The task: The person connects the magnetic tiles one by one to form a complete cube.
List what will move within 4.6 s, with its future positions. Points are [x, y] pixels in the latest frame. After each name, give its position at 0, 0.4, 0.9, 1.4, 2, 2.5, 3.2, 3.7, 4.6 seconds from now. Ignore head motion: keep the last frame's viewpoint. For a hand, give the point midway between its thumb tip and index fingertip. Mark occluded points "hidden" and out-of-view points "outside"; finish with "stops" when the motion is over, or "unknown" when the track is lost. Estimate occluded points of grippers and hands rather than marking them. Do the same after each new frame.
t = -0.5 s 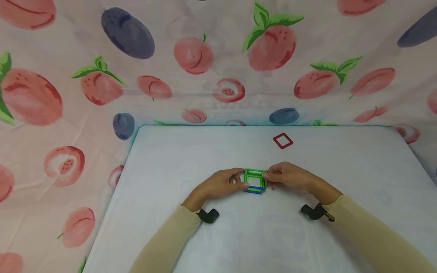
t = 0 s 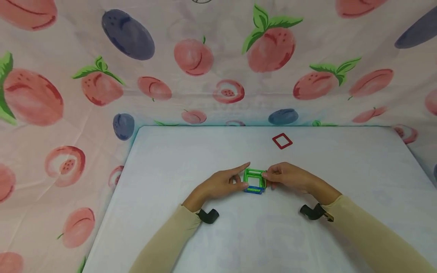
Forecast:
red square magnetic tile: [282, 141] [282, 141] [282, 141] [282, 141] [282, 141] [281, 141] [274, 152] [257, 177] [256, 178]
right hand: [264, 178] [264, 178] [265, 174] [261, 171] [270, 158] [285, 142] [278, 148] [260, 169] [256, 170]

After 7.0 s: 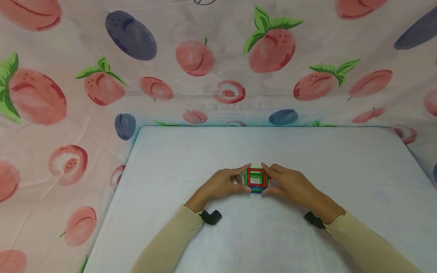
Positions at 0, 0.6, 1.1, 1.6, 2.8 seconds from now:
right hand: [263, 179] [259, 188] [259, 189] [266, 181] [265, 180]

